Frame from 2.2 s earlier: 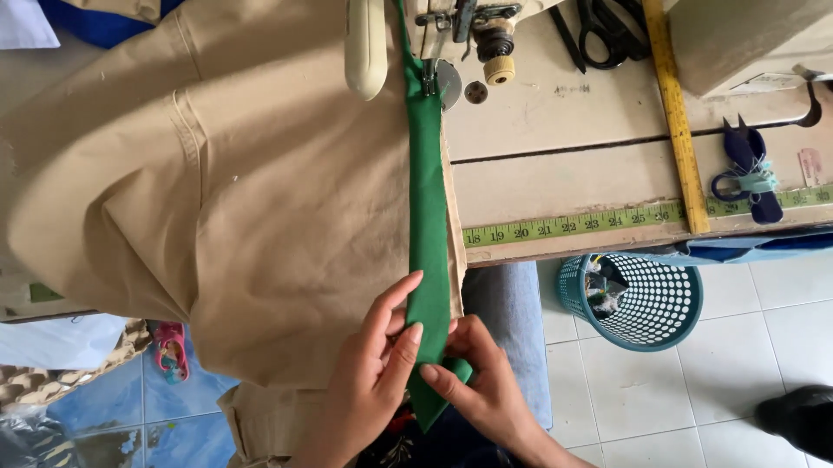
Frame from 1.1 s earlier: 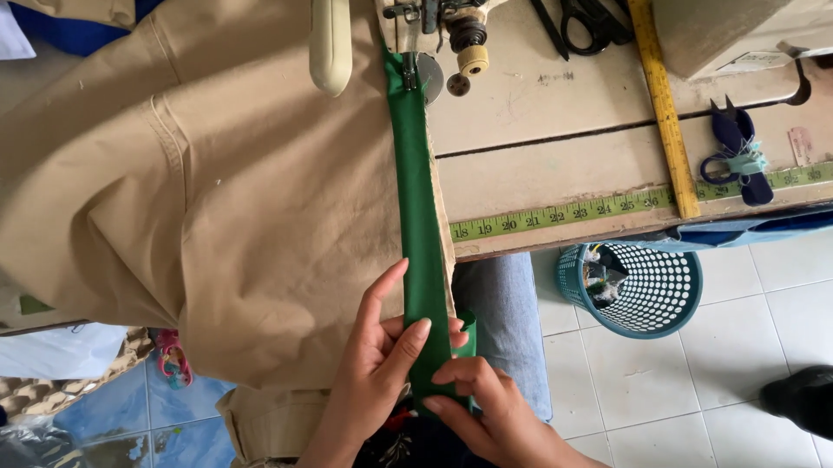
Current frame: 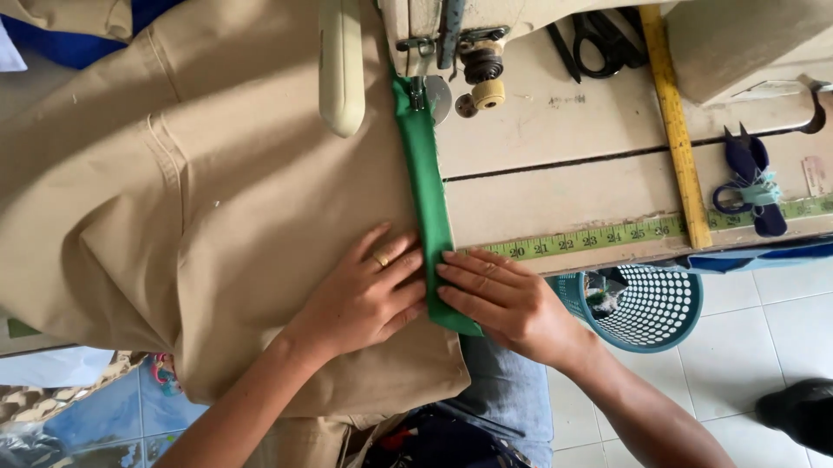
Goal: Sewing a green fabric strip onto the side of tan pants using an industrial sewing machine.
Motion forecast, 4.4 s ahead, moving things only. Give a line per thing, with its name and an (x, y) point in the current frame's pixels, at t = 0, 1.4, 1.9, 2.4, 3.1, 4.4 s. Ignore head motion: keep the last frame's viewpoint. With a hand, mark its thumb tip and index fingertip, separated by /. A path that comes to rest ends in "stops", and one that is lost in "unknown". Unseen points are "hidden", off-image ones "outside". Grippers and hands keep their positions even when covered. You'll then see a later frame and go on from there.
tan pants: (247, 214) (253, 179) (236, 166) (228, 161) (238, 134) (257, 187)
green fabric strip: (433, 221) (432, 204) (425, 203) (425, 203) (427, 192) (434, 180)
left hand: (431, 301)/(428, 284) (420, 227)/(437, 203) (411, 246)/(436, 209) (403, 232)/(429, 203) (399, 191)/(425, 151) (383, 130)/(410, 106)
right hand: (455, 301)/(438, 294) (456, 297)/(436, 280) (457, 294)/(427, 275) (442, 282)/(419, 266) (446, 234)/(416, 225) (453, 281)/(434, 266)

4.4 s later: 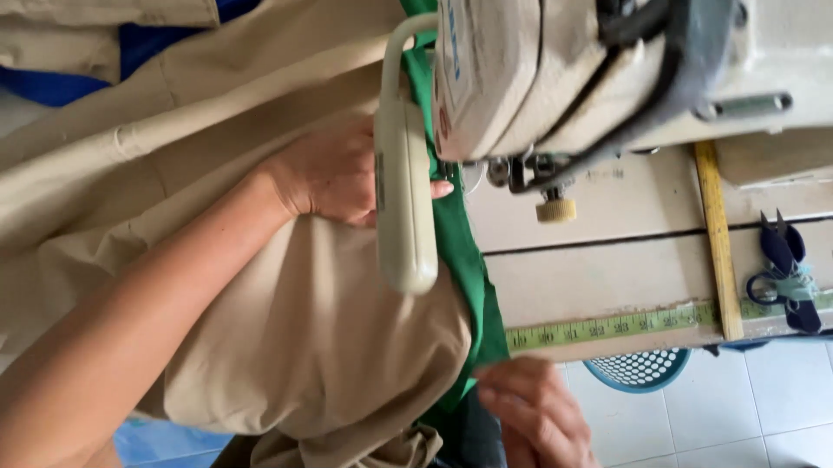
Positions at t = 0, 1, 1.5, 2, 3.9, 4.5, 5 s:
tan pants: (267, 266) (273, 419) (269, 379) (258, 356) (268, 348) (274, 346) (249, 312)
green fabric strip: (466, 260) (472, 315) (472, 315) (472, 315) (458, 374) (460, 363) (457, 323)
left hand: (413, 203)/(449, 185) (89, 370)/(62, 380) (127, 320)/(90, 331) (422, 401)/(442, 381) (464, 398)/(484, 392) (484, 410)/(477, 429) (453, 296)/(463, 264)
right hand: (499, 407)/(477, 386) outside outside outside outside (494, 406)/(469, 377) (492, 411)/(468, 370)

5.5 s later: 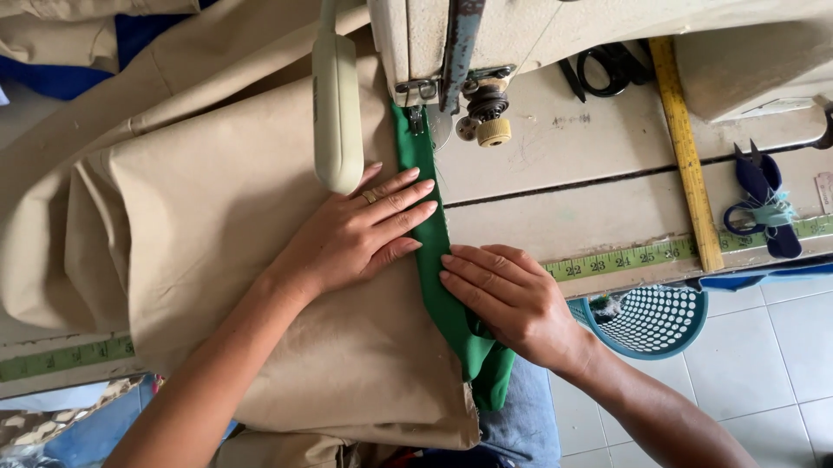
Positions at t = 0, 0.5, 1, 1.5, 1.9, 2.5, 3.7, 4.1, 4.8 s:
tan pants: (241, 227) (238, 220) (233, 211) (227, 189) (280, 232) (280, 221) (273, 277) stops
green fabric strip: (433, 247) (432, 254) (423, 247) (420, 222) (418, 202) (417, 200) (455, 325) (450, 315) (457, 293)
left hand: (421, 246)/(435, 208) (417, 282)/(448, 233) (408, 271)/(437, 229) (400, 212)/(428, 185) (385, 192)/(418, 160) (378, 185)/(409, 151) (448, 347)/(426, 276) (446, 340)/(421, 272) (442, 368)/(430, 299)
right hand: (469, 306)/(442, 281) (462, 306)/(441, 274) (456, 292)/(433, 270) (451, 263)/(428, 248) (449, 243)/(425, 232) (454, 252)/(431, 230) outside outside (475, 343)/(485, 357)

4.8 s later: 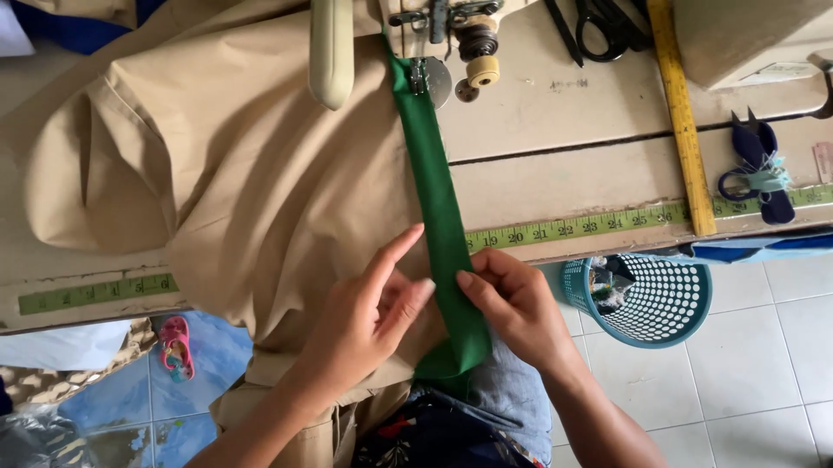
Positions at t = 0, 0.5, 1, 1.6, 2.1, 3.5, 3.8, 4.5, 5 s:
tan pants: (267, 202) (273, 202) (277, 204) (273, 203) (291, 196) (262, 190) (250, 171) (232, 159) (241, 142)
green fabric strip: (444, 227) (411, 246) (403, 244) (426, 249) (450, 220) (441, 199) (435, 203) (427, 204) (427, 196)
left hand: (424, 288)/(416, 225) (400, 246)/(418, 211) (391, 252)/(415, 221) (415, 255)/(441, 231) (454, 253)/(466, 234) (436, 244)/(458, 207) (421, 259)/(451, 217) (402, 245)/(436, 211) (399, 209)/(432, 175)
right hand: (460, 277)/(469, 290) (470, 297)/(455, 290) (470, 268)/(425, 286) (458, 298)/(465, 306) (457, 301)/(464, 310) (475, 301)/(456, 238) (468, 299)/(448, 241) (444, 283)/(433, 237) (440, 249)/(428, 211)

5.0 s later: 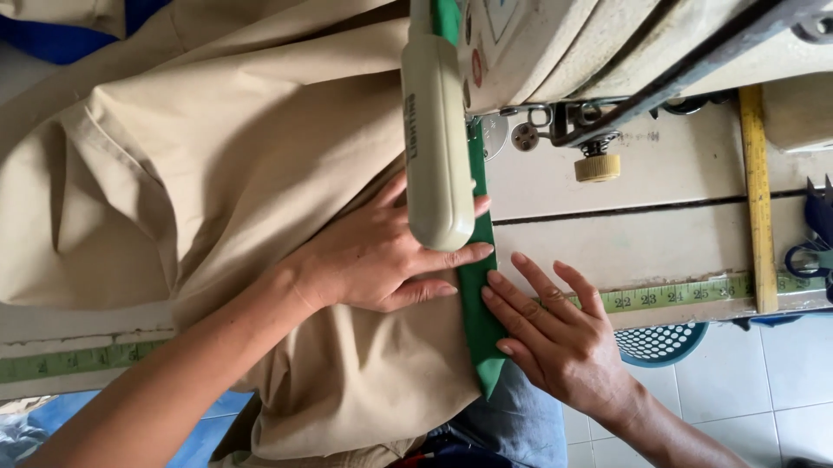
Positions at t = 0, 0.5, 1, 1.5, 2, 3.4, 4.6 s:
tan pants: (267, 214) (280, 192) (318, 239) (317, 247) (324, 310) (311, 347) (274, 270)
green fabric strip: (478, 266) (485, 244) (475, 225) (484, 239) (504, 289) stops
left hand: (453, 294)/(491, 250) (440, 239)/(488, 197) (421, 203)/(473, 156) (407, 191)/(468, 158) (285, 324)/(318, 308) outside unknown
right hand: (500, 342)/(484, 293) (497, 307)/(484, 262) (487, 286)/(480, 241) (503, 327)/(497, 275) (476, 423)/(459, 416) (508, 457)/(498, 434) (478, 448)/(453, 402)

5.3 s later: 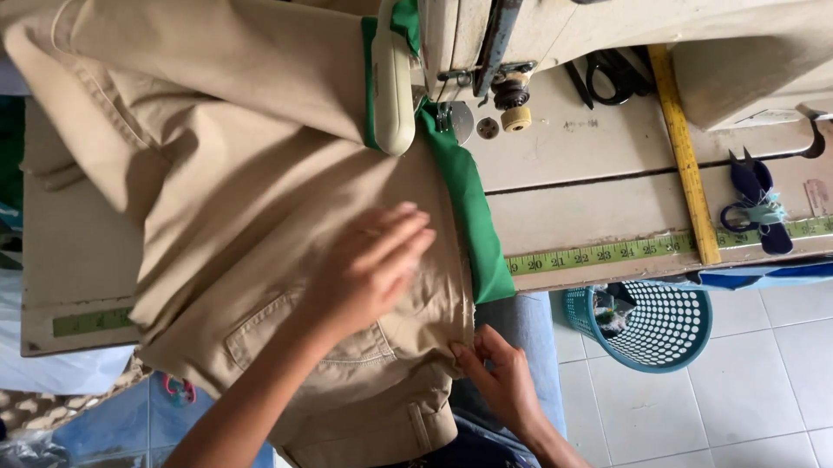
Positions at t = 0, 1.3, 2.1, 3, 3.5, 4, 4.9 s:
green fabric strip: (474, 214) (474, 214) (474, 214) (474, 214) (536, 261) (476, 248) (473, 247)
left hand: (411, 244)/(420, 228) (446, 299)/(466, 276) (439, 297)/(458, 276) (478, 316)/(489, 282) (466, 319)/(482, 293) (457, 262)/(438, 225) (467, 266)/(443, 216)
right hand: (456, 347)/(482, 366) (470, 244)/(476, 240) (491, 253)/(497, 256) (601, 333)/(611, 307) (599, 348)/(594, 338) (471, 397)/(494, 403) (464, 401)/(488, 407)

